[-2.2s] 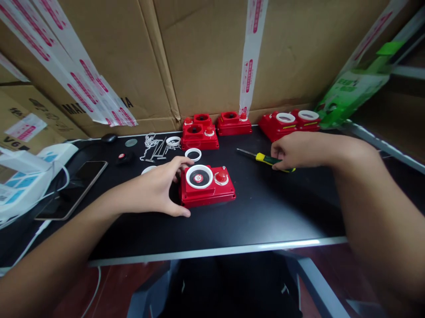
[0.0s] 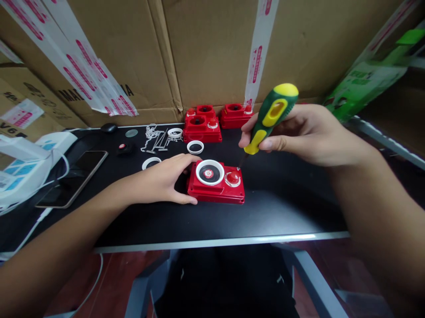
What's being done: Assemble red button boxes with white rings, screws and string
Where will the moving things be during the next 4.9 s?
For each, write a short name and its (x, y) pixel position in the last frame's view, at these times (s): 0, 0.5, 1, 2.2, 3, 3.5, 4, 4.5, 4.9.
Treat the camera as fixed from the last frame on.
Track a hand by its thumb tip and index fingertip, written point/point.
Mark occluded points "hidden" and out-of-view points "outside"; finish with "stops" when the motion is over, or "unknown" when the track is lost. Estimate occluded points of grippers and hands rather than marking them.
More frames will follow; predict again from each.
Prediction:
green and yellow screwdriver: (266, 122) (257, 112) (261, 117) (259, 121) stops
left hand: (198, 202)/(203, 163) (197, 202)/(203, 164) (197, 202)/(203, 163) (197, 202)/(203, 163) (201, 199)/(208, 160) (201, 200)/(206, 158) (203, 201)/(207, 159) (202, 199)/(206, 157) (201, 199)/(206, 153)
right hand: (254, 150)/(247, 133) (241, 143)/(237, 123) (241, 155)/(241, 135) (252, 149)/(237, 125) (253, 149)/(243, 134) unknown

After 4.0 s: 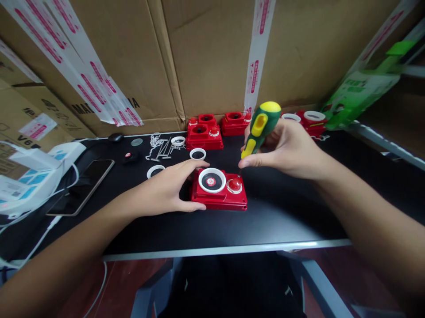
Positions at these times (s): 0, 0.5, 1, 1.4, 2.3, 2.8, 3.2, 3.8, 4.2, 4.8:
green and yellow screwdriver: (256, 132) (256, 132) (259, 133) (253, 132) (256, 131) (251, 135) (248, 133) (258, 131) (251, 125) (256, 128)
left hand: (206, 208)/(209, 167) (205, 206)/(209, 164) (205, 206)/(208, 161) (205, 206)/(209, 161) (204, 204)/(207, 159) (204, 202)/(207, 160) (204, 202)/(207, 160) (205, 204)/(208, 162) (208, 198)/(208, 161) (204, 201)/(208, 161)

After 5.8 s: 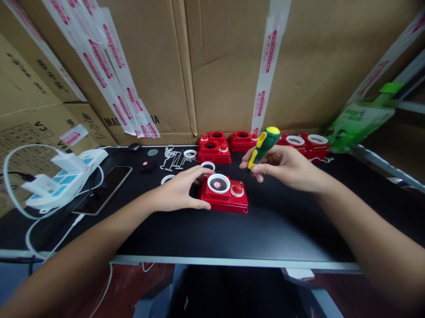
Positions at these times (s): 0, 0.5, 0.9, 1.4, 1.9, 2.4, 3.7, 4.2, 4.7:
green and yellow screwdriver: (262, 149) (252, 145) (254, 145) (266, 135) (256, 164) (255, 166) (251, 166) stops
small silver screw: hidden hidden hidden hidden hidden (192, 159) (221, 192) (224, 205) (250, 178)
left hand: (211, 209)/(217, 177) (221, 212)/(219, 182) (218, 211)/(219, 182) (216, 213)/(219, 184) (184, 157)/(186, 156) (189, 165)/(192, 161) (217, 197)/(219, 195) (222, 206)/(226, 205) (209, 204)/(215, 168)
right hand: (248, 171)/(244, 164) (236, 163)/(239, 156) (240, 162)/(241, 160) (256, 142)/(257, 152) (254, 168)/(264, 173) (254, 170)/(263, 174) (231, 201)/(224, 195) (223, 209)/(219, 206) (255, 184)/(253, 182)

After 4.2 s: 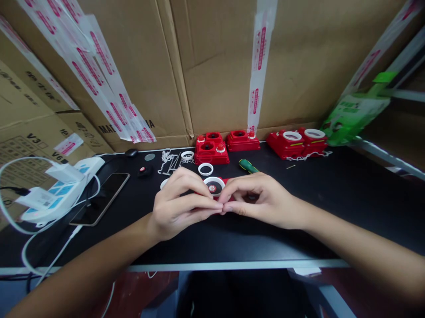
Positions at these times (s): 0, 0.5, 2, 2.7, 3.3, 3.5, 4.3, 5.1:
red button box with white ring: (218, 193) (220, 196) (215, 184) stops
small silver screw: (222, 209) (249, 179) (235, 187) (236, 189) (232, 208) stops
left hand: (221, 210)/(225, 209) (209, 207)/(213, 170) (210, 195)/(209, 169) (211, 195)/(208, 170) (212, 197)/(209, 170) (199, 179)/(200, 158) (181, 168)/(181, 168) (217, 209)/(216, 187)
right hand: (223, 213)/(219, 209) (255, 183)/(253, 182) (241, 188)/(233, 191) (240, 187)/(237, 191) (247, 189)/(242, 188) (247, 195)/(246, 196) (244, 187)/(245, 190) (227, 209)/(218, 204)

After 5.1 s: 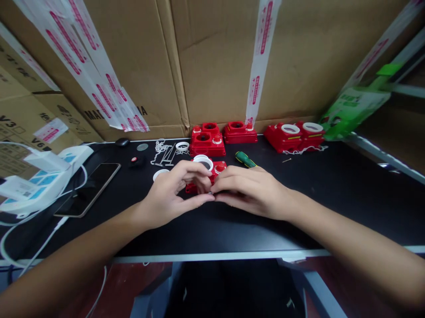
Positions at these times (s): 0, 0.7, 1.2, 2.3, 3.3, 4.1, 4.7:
green and yellow screwdriver: (247, 161) (247, 161) hidden (265, 124) (257, 138) (249, 141) (246, 137)
small silver screw: (212, 193) (233, 174) (229, 177) (230, 177) stops
left hand: (212, 200)/(211, 178) (191, 166)/(193, 162) (196, 178)/(198, 155) (204, 187)/(202, 159) stops
right hand: (222, 201)/(213, 196) (238, 181)/(238, 179) (236, 178)/(231, 179) (253, 136)/(259, 132) (246, 151)/(244, 138) (238, 161)/(238, 146) (228, 163)/(238, 155)

